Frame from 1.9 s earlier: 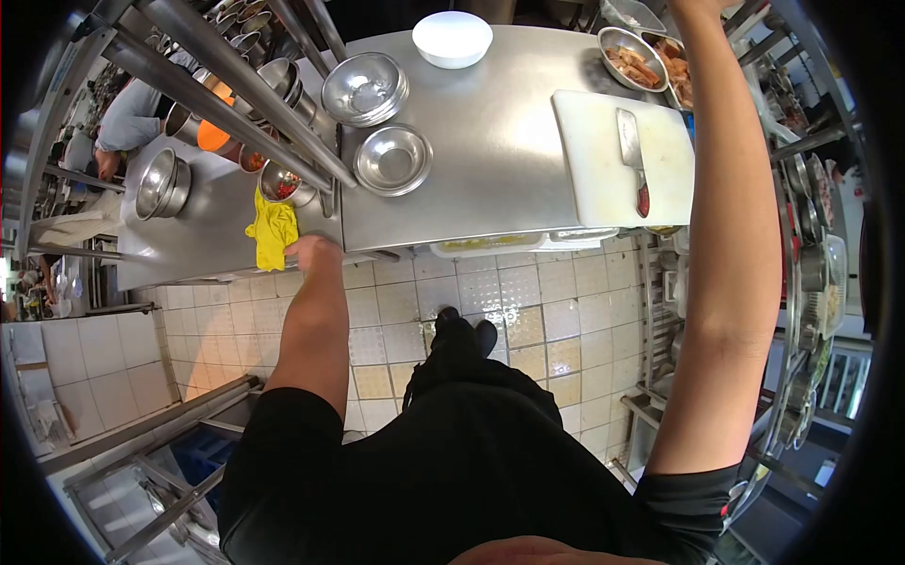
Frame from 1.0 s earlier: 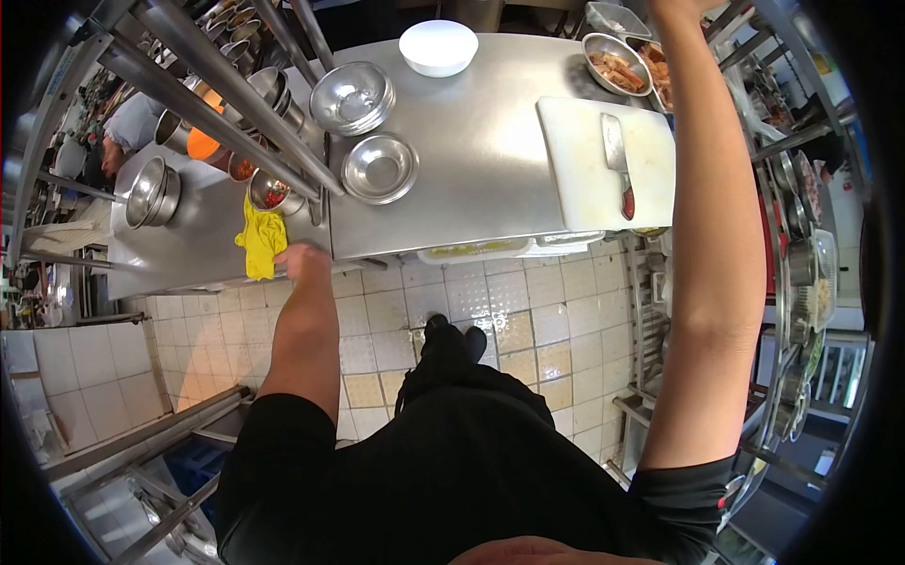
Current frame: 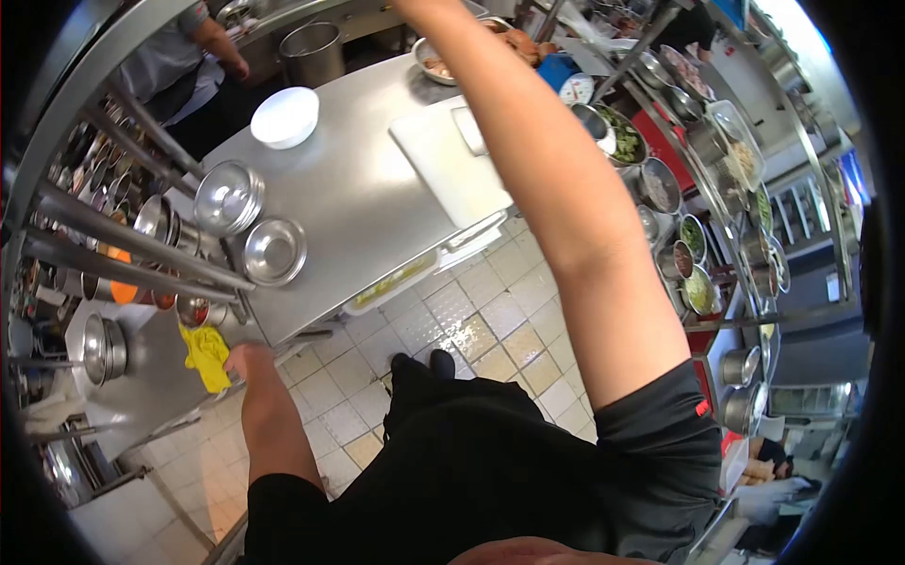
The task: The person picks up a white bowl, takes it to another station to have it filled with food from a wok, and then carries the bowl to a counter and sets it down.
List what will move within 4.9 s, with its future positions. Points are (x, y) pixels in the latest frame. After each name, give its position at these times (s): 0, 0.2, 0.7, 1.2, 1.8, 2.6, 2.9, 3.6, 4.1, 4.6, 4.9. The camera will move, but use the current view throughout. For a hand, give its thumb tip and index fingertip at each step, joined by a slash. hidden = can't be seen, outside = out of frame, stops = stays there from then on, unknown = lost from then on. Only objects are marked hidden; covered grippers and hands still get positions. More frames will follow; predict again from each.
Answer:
left hand: (228, 360)/(248, 355) (230, 358)/(247, 353) (272, 302)/(275, 299) (411, 331)/(414, 330) (499, 339)/(502, 339) (574, 388)/(568, 388) (614, 400)/(610, 398) (506, 418)/(504, 413) (452, 384)/(445, 382) (426, 333)/(402, 327) (410, 242)/(386, 237)
right hand: outside outside (426, 250)/(402, 208) (609, 368)/(607, 369) (605, 428)/(600, 429) (666, 423)/(662, 418) (643, 429)/(640, 428) (632, 355)/(631, 356) (588, 333)/(589, 331) (594, 177)/(590, 177) (657, 5)/outside

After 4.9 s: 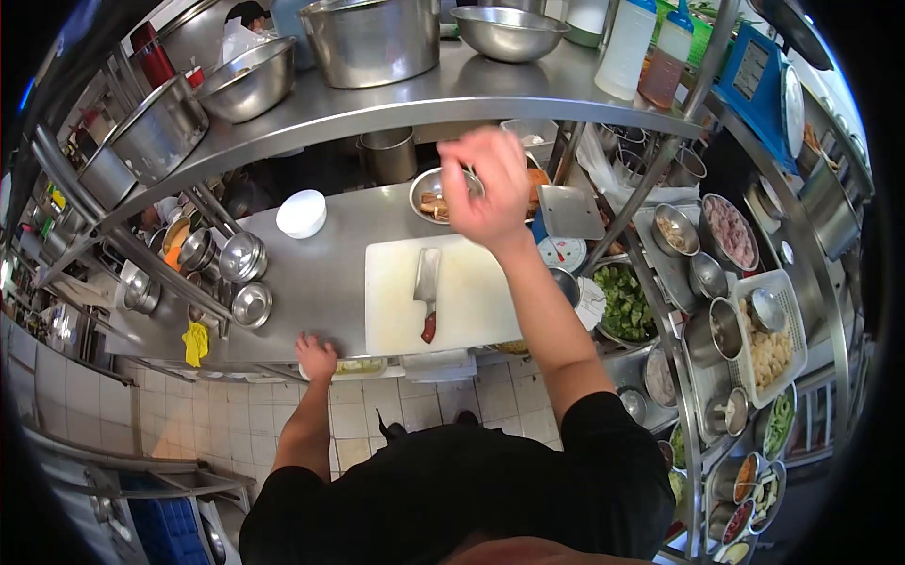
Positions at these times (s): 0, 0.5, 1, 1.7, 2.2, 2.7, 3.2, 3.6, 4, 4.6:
steel bowl of green vegetables: (509, 32) (505, 24) (507, 32) (434, 21) stops
steel bowl of mushrooms: hidden outside outside outside outside (343, 177) outside outside stops
left hand: (326, 346)/(311, 334) (349, 342)/(323, 322) (348, 342)/(322, 317) unknown
right hand: (453, 166)/(453, 156) (525, 59)/(536, 37) (533, 61)/(539, 41) (374, 3)/outside outside (444, 242)/(402, 238) outside (260, 70)/(242, 24) (232, 96)/(207, 62) (393, 92)/(405, 100)

